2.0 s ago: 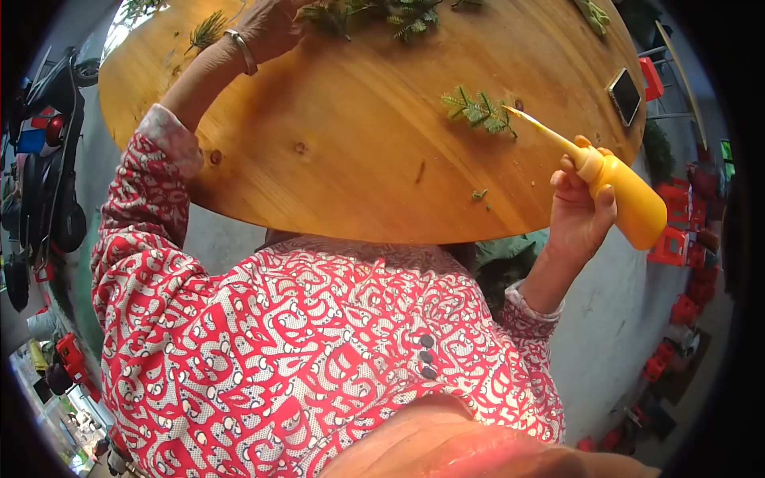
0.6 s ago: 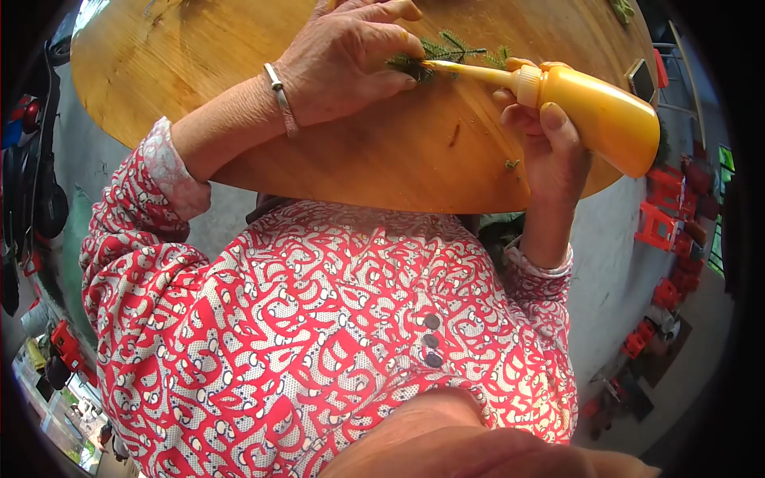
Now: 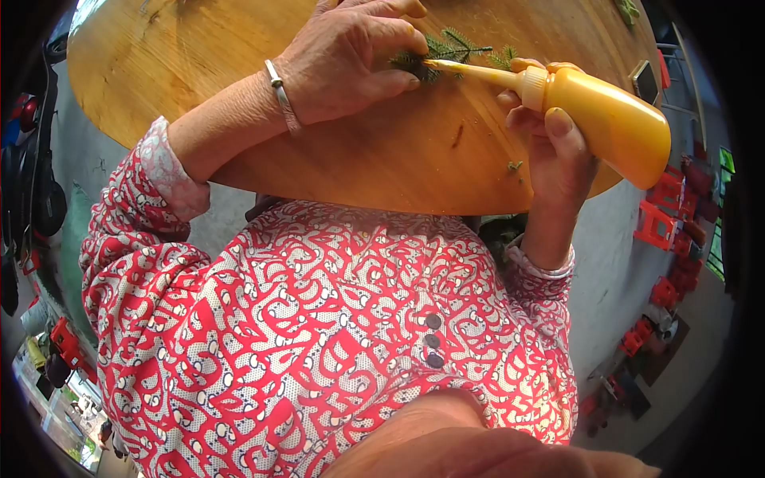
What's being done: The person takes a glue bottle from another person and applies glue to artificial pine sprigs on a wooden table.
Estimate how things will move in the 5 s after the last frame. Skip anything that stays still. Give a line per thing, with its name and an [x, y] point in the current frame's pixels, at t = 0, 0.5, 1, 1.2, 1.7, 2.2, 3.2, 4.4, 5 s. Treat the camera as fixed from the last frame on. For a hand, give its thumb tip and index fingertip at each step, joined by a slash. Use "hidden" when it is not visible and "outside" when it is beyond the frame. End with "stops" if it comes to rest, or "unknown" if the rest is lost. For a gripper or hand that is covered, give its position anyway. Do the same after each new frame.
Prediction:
yellow glue squeeze bottle: [600, 118] [608, 120] [605, 109] [606, 101] [604, 98] [615, 104] [622, 112] [630, 124] [639, 141]
artificial pine sprig: [434, 56] [437, 58] [433, 65] [430, 64] [431, 65] [436, 64] [446, 63] [449, 66] [459, 67]
right hand: [542, 105]/[543, 67] [554, 101]/[556, 69] [544, 90]/[545, 67] [546, 88]/[536, 47] [544, 83]/[538, 47] [559, 81]/[555, 66] [571, 90]/[565, 57] [589, 101]/[587, 83] [638, 140]/[612, 97]

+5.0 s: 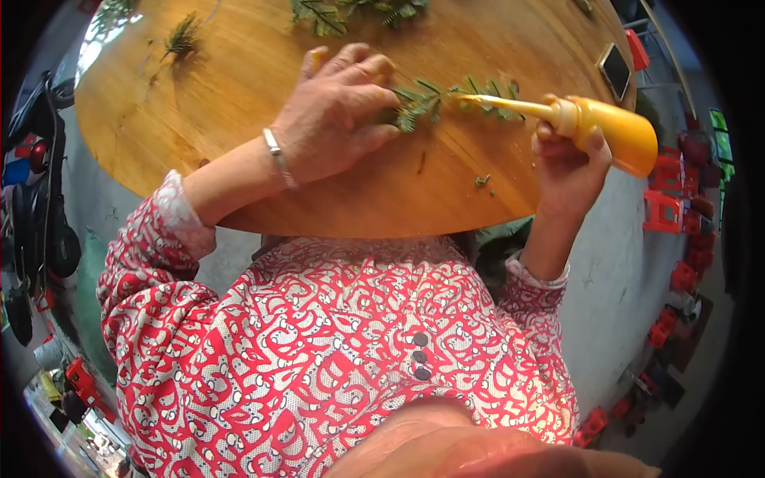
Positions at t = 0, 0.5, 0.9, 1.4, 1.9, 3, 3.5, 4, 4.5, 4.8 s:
yellow glue squeeze bottle: [604, 131] [616, 155] [613, 158] [603, 152] [592, 136] [540, 108] [545, 97] [540, 72] [539, 67] [545, 65]
artificial pine sprig: [418, 104] [464, 124] stops
artificial pine sprig: hidden hidden [313, 34] [365, 107] [373, 91] [380, 123] stops
left hand: [379, 129]/[392, 103] [323, 13]/outside [298, 39]/[314, 27] [354, 94]/[376, 104] [351, 122]/[372, 78] [364, 149]/[391, 100] [362, 147]/[387, 99] [361, 147]/[384, 98] [363, 146]/[387, 98] [362, 146]/[391, 97]
right hand: [602, 131]/[570, 95] [616, 158]/[588, 114] [612, 158]/[586, 123] [599, 150]/[570, 116] [586, 138]/[551, 103] [499, 114]/[475, 85] [501, 104]/[481, 71] [501, 95]/[475, 55] [498, 88]/[473, 51] [505, 83]/[482, 48]

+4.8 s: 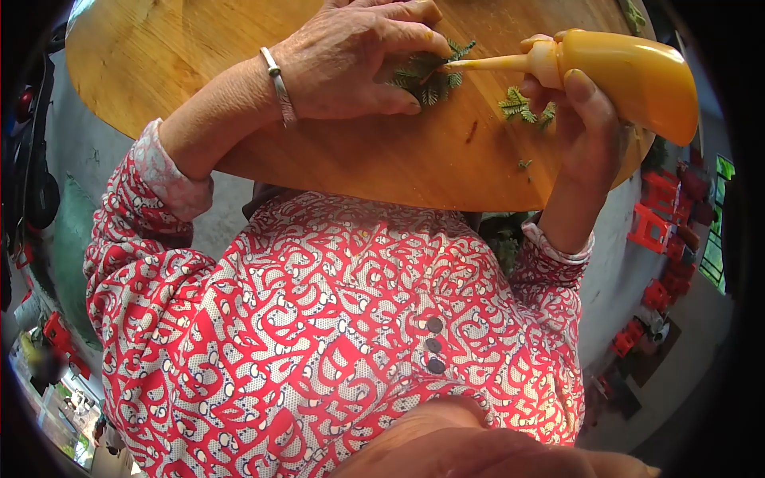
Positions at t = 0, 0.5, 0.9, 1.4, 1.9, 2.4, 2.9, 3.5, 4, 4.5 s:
yellow glue squeeze bottle: [622, 76] [625, 85] [631, 92] [621, 85] [631, 88] [617, 93] [619, 87] [660, 176] [659, 190] [651, 177]
artificial pine sprig: [429, 75] [432, 82] [434, 82] [434, 80] [437, 75] [428, 75] [431, 76] [489, 90] [520, 72] [520, 72]
left hand: [402, 100]/[451, 52] [406, 108]/[454, 57] [394, 103]/[446, 53] [397, 101]/[446, 49] [398, 99]/[446, 48] [401, 111]/[445, 49] [401, 110]/[443, 52] [447, 120]/[503, 73] outside outside
right hand: [581, 77]/[559, 34] [589, 81]/[568, 46] [595, 84]/[578, 51] [585, 84]/[563, 46] [598, 80]/[579, 50] [587, 100]/[549, 45] [581, 80]/[557, 41] [647, 174]/[635, 123] [648, 187]/[634, 136] [641, 175]/[623, 127]

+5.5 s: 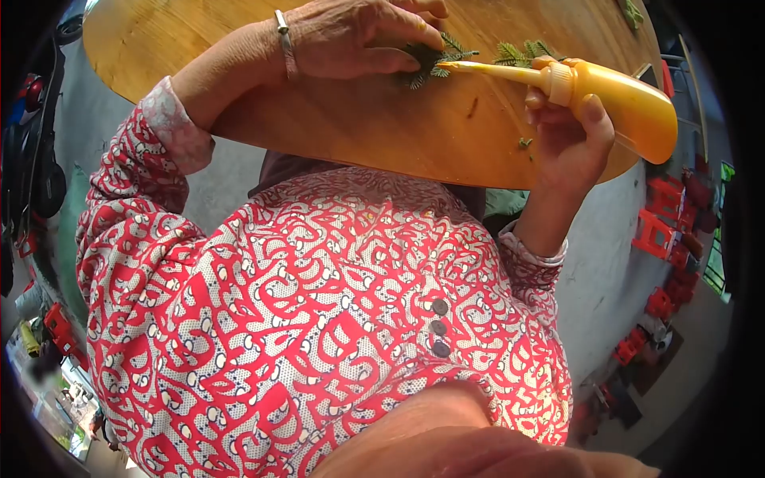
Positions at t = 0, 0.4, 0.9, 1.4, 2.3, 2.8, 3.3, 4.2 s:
yellow glue squeeze bottle: [618, 105] [608, 101] [606, 96] [618, 102] [632, 105] [633, 108] [640, 113] [639, 176]
artificial pine sprig: [433, 61] [433, 61] [434, 62] [435, 66] [442, 61] [443, 61] [450, 59] [483, 54]
left hand: [405, 68]/[441, 48] [402, 81]/[448, 45] [404, 86]/[449, 49] [403, 84]/[447, 47] [405, 86]/[451, 45] [405, 87]/[450, 46] [406, 81]/[450, 42] outside
right hand: [597, 103]/[562, 57] [560, 89]/[538, 59] [543, 79]/[534, 62] [568, 85]/[560, 63] [571, 82]/[567, 63] [582, 86]/[581, 69] [608, 99]/[596, 68] [624, 170]/[611, 127]

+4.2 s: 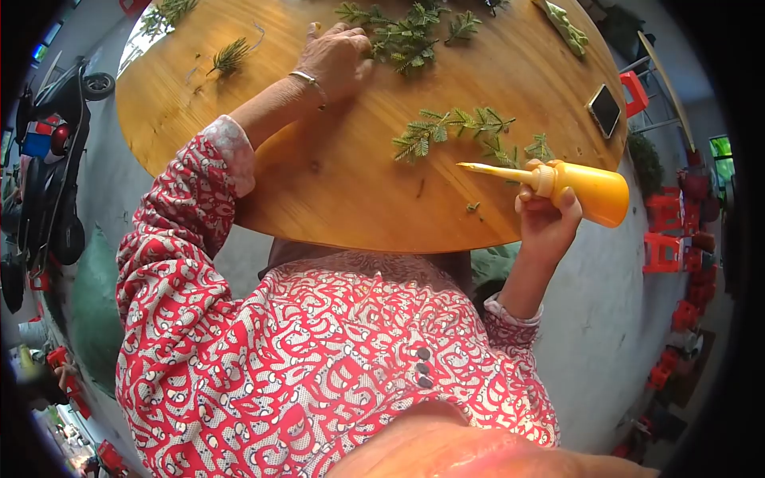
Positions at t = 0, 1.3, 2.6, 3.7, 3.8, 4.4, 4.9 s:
yellow glue squeeze bottle: [586, 191] [527, 115] [508, 101] [519, 97] [513, 96] [522, 94] [520, 93]
artificial pine sprig: hidden [370, 124] [367, 130] [377, 125] [377, 124] [384, 125] [385, 126]
left hand: [364, 64]/[362, 51] [362, 149]/[380, 111] [363, 156]/[384, 111] stops
right hand: [570, 192]/[552, 160] [503, 122]/[478, 103] [475, 111]/[457, 93] [488, 100]/[469, 90] [484, 100]/[465, 90] [491, 94]/[478, 88] [488, 94]/[476, 87]

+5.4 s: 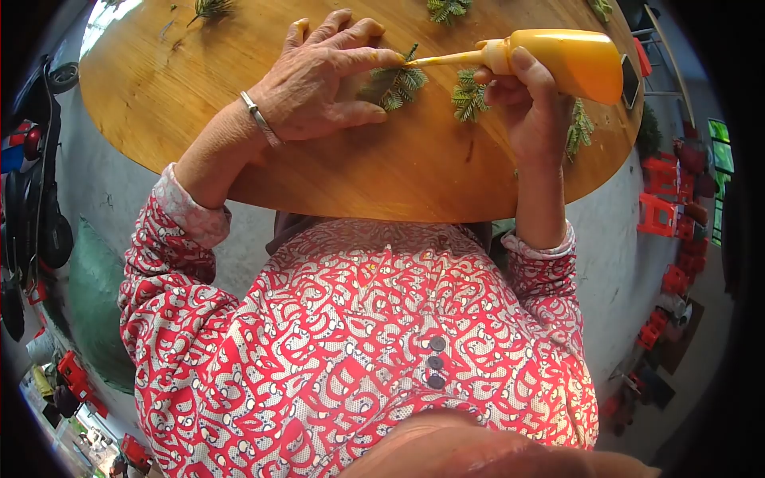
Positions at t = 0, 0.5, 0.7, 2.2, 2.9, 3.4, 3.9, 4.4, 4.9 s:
yellow glue squeeze bottle: [562, 62] [563, 62] [572, 66] [601, 130] [577, 102] [555, 89] [553, 79] [561, 80] [559, 79]
artificial pine sprig: [396, 82] [396, 84] [396, 82] [448, 126] stops
artificial pine sprig: hidden hidden hidden [365, 77] [383, 83] [386, 90] stops
left hand: [364, 110]/[396, 59] [367, 112]/[397, 61] [368, 111]/[397, 58] [324, 106]/[327, 79] [370, 115]/[400, 61] [369, 126]/[398, 65] [370, 129]/[399, 65] stops
right hand: [518, 52]/[506, 43] [518, 50]/[509, 42] [529, 49]/[519, 43] [576, 116]/[552, 91] [537, 90]/[516, 72] [494, 84]/[482, 72] [497, 74]/[484, 64] [508, 71]/[493, 65] [506, 73]/[494, 62]

